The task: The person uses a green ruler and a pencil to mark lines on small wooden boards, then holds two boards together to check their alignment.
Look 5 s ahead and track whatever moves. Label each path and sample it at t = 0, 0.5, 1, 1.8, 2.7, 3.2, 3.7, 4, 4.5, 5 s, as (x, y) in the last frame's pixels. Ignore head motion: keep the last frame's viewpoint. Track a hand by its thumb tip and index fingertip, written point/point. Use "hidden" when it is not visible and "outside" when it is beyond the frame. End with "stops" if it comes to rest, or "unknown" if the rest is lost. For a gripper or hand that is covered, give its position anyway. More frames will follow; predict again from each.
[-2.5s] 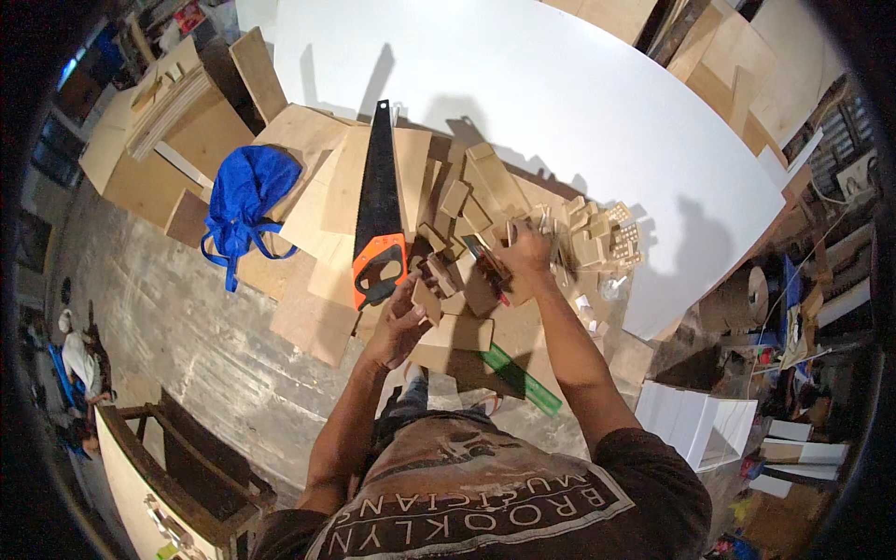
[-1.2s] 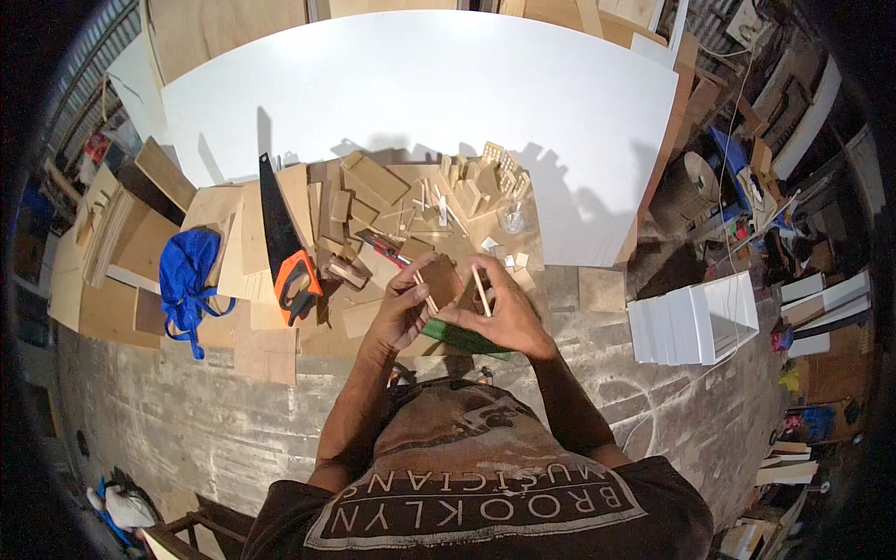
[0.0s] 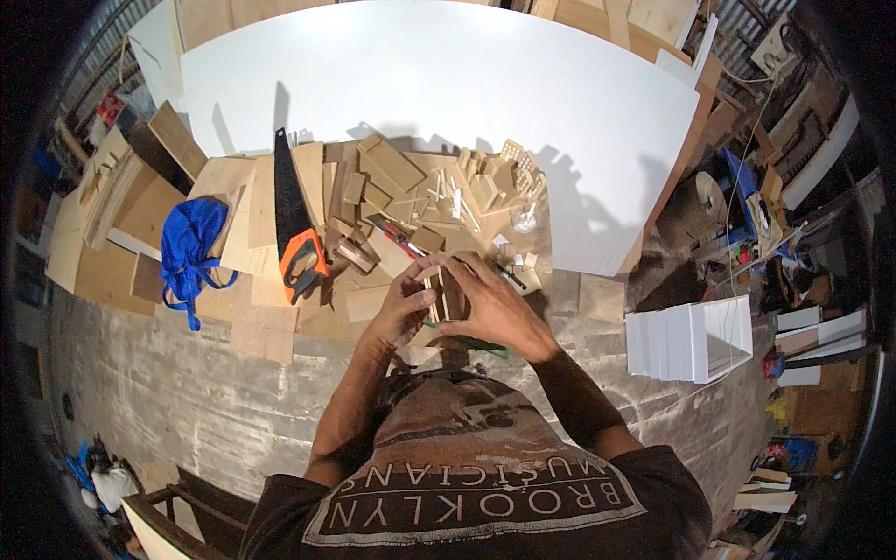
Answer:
small plywood board: (437, 294) (436, 283) (442, 277) (426, 307) (440, 323) (443, 290) (454, 287) (466, 281) (452, 271) (475, 274)
small plywood board: (454, 294) (462, 282) (454, 282) (444, 305) (448, 322) (450, 288) (461, 284) (462, 279) (463, 270) (481, 273)
left hand: (432, 293)/(441, 260) (436, 298)/(428, 251) (438, 298)/(436, 253) (428, 306)/(438, 262) (442, 332)/(442, 282) (457, 317)/(424, 262) (473, 303)/(435, 271) (447, 291)/(433, 267) (459, 303)/(441, 269) (448, 304)/(432, 261)
right hand: (439, 332)/(443, 258) (452, 311)/(465, 264) (444, 312)/(461, 276) (450, 327)/(435, 272) (455, 346)/(441, 287) (462, 329)/(464, 293) (465, 309)/(473, 294) (476, 288)/(475, 285) (486, 278)/(481, 269) (475, 281)/(482, 277)

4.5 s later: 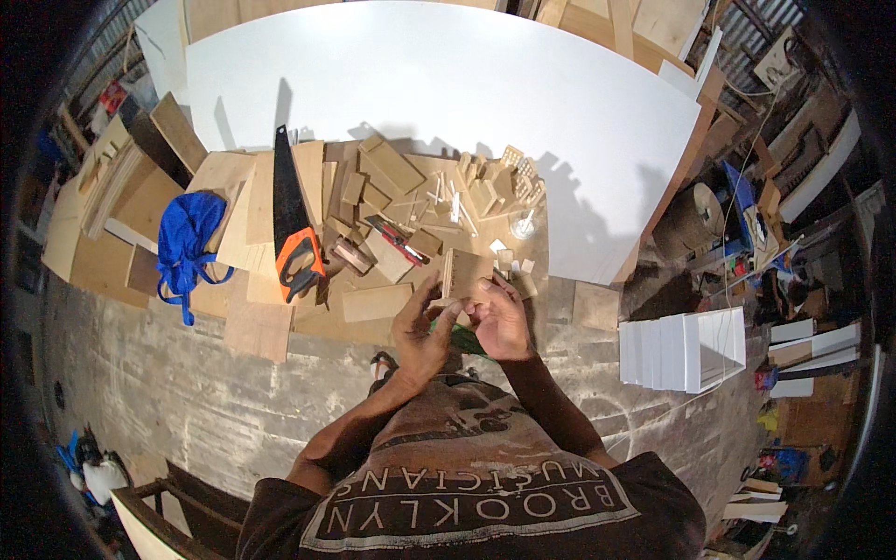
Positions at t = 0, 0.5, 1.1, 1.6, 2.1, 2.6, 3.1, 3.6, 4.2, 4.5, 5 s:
small plywood board: (449, 274) (472, 279) (466, 292) (468, 295) (467, 295) (468, 294) (468, 292) (466, 291) (507, 292) (517, 303) (517, 303)
small plywood board: (461, 274) (478, 277) (469, 290) (471, 293) (470, 293) (472, 293) (471, 290) (469, 289) (517, 291) (524, 302) (525, 303)
left hand: (456, 307)/(439, 273) (444, 308)/(429, 264) (468, 302)/(463, 278) (462, 307)/(461, 279) (464, 307)/(462, 278) (470, 306)/(462, 278) (467, 304)/(462, 278) (469, 304)/(463, 272) (524, 328)/(509, 258) (528, 335)/(529, 269) (520, 344)/(524, 268)
right hand: (484, 283)/(479, 274) (472, 286)/(479, 281) (467, 299)/(473, 292) (462, 308)/(469, 301) (467, 305)/(474, 301) (468, 303)/(474, 301) (467, 301)/(475, 301) (468, 299)/(476, 299) (533, 301)/(519, 295) (536, 307)/(510, 291) (544, 310)/(507, 290)

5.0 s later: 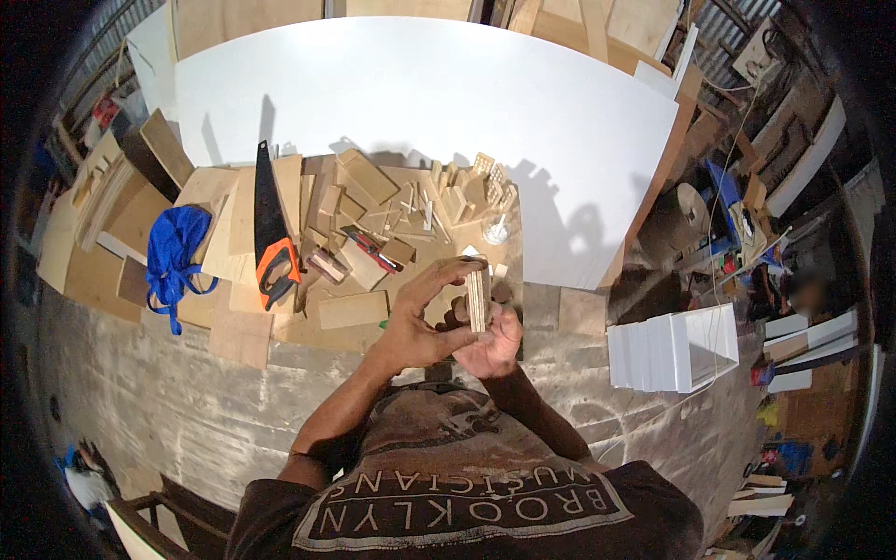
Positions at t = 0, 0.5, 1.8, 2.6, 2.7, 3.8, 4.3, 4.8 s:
small plywood board: (473, 300) (455, 296) (434, 300) (368, 295) (367, 295) (354, 307) (361, 283) (389, 282)
small plywood board: (482, 300) (464, 301) (438, 297) (369, 290) (368, 290) (354, 302) hidden hidden
left hand: (477, 340)/(474, 263) (458, 340)/(451, 252) (395, 317)/(393, 314) (340, 327)/(336, 301) (339, 326)/(335, 299) (345, 312)/(347, 303) (356, 292)/(357, 289) (375, 270)/(389, 270)
right hand: (503, 307)/(466, 289) (483, 308)/(447, 286) (439, 305)/(439, 292) (367, 303)/(371, 293) (369, 299)/(373, 290) (363, 310)/(365, 298) (377, 302)/(368, 258) (396, 319)/(395, 244)

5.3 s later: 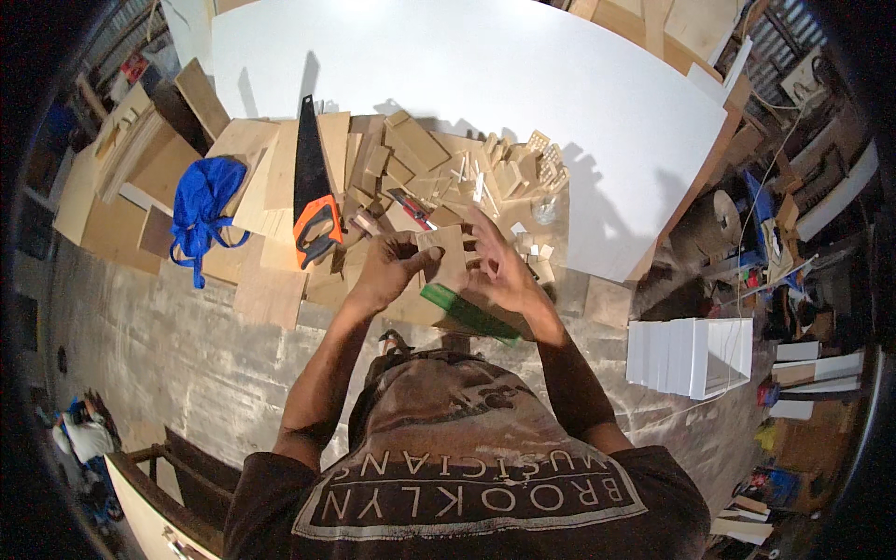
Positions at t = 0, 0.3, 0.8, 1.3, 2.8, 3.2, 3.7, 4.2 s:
small plywood board: (444, 255) (403, 270) (396, 275) (395, 275) (388, 270) (380, 276) stops
left hand: (435, 255)/(437, 254) (396, 276)/(397, 265) (391, 295)/(389, 267) (392, 291)/(387, 263) (377, 279)/(378, 265) (384, 285)/(382, 263) stops
right hand: (454, 274)/(471, 208) (407, 275)/(404, 260) (404, 279)/(398, 269) (401, 278)/(399, 268) (399, 273)/(398, 266) (391, 277)/(390, 271) (400, 299)/(383, 264) (397, 297)/(387, 261)

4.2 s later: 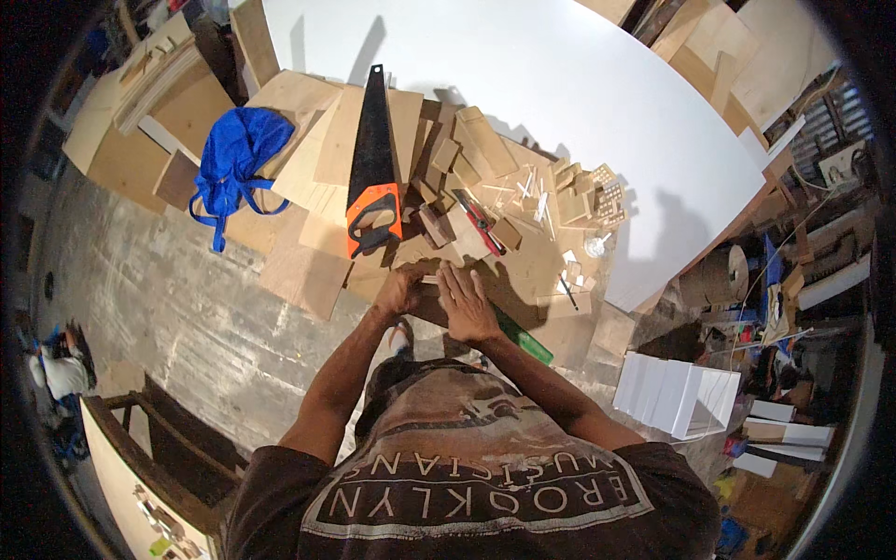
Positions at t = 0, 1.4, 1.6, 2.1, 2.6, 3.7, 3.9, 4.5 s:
dark pencil: (568, 291) (568, 291) (568, 291) (568, 291) (568, 291) (467, 256) (464, 255) (471, 259)
right hand: (446, 305)/(443, 267) (450, 286)/(448, 267) (446, 289)/(439, 270) (441, 296)/(433, 272) (452, 303)/(445, 274) (460, 256)/(457, 251) (456, 258)/(453, 253) (476, 254)/(470, 252)

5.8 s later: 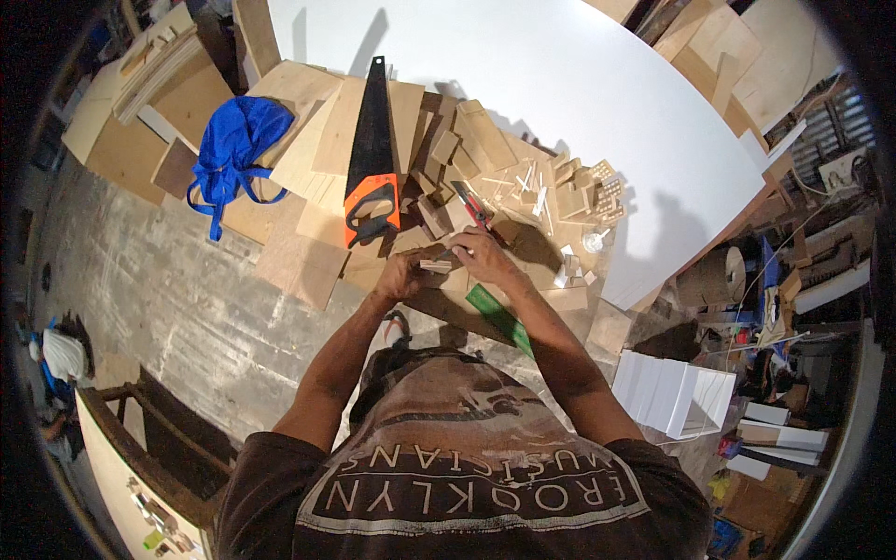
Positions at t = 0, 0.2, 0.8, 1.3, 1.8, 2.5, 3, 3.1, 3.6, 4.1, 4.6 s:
small plywood board: (435, 267) (437, 267) (436, 266) (443, 252) (483, 259) (517, 281) (491, 274) (486, 273) (439, 266) hidden hidden
small plywood board: (435, 263) (437, 263) (436, 262) (449, 248) (489, 257) (525, 281) (530, 282) (529, 282) (510, 283) (520, 272) (520, 272)
dark pencil: (461, 251) (456, 249) (481, 253) (508, 269) (509, 245) hidden hidden hidden hidden hidden hidden
left hand: (429, 275)/(436, 252) (428, 275)/(438, 252) (426, 278)/(438, 258) (444, 264)/(440, 257) (490, 287)/(488, 258) (512, 313)/(504, 281) (497, 306)/(484, 275) (491, 305)/(478, 274) (434, 288)/(433, 263) (474, 287)/(481, 266) (516, 281)/(523, 252)
right hand: (457, 250)/(452, 244) (453, 250)/(449, 245) (485, 251)/(481, 248) (509, 262)/(511, 250) (494, 265)/(488, 251) (545, 292)/(532, 266) (560, 291)/(532, 271) (560, 291)/(531, 271) (532, 288)/(512, 277) (521, 328)/(521, 324) (529, 344)/(535, 332)

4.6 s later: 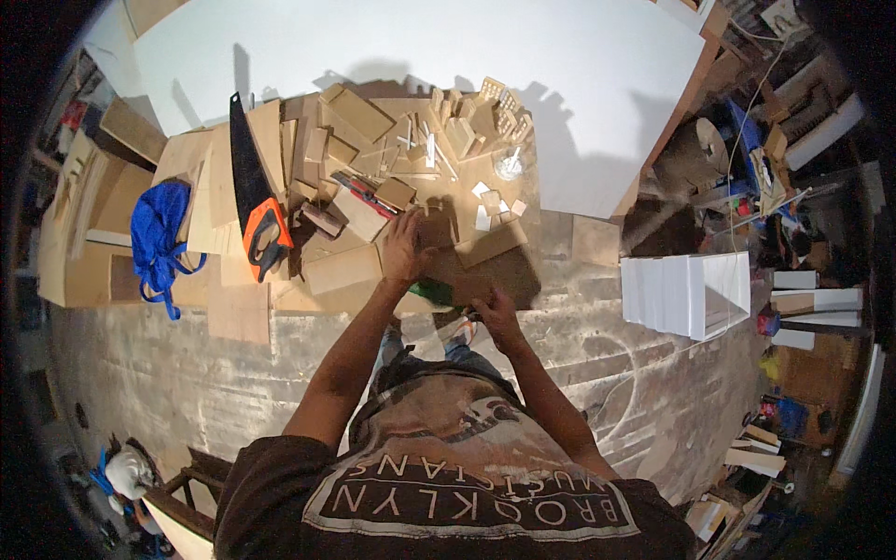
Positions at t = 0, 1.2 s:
green ruler: (445, 295) (438, 276)
left hand: (430, 243)/(422, 212) (367, 297)/(355, 286)
right hand: (476, 299)/(480, 284) (468, 297)/(469, 269)

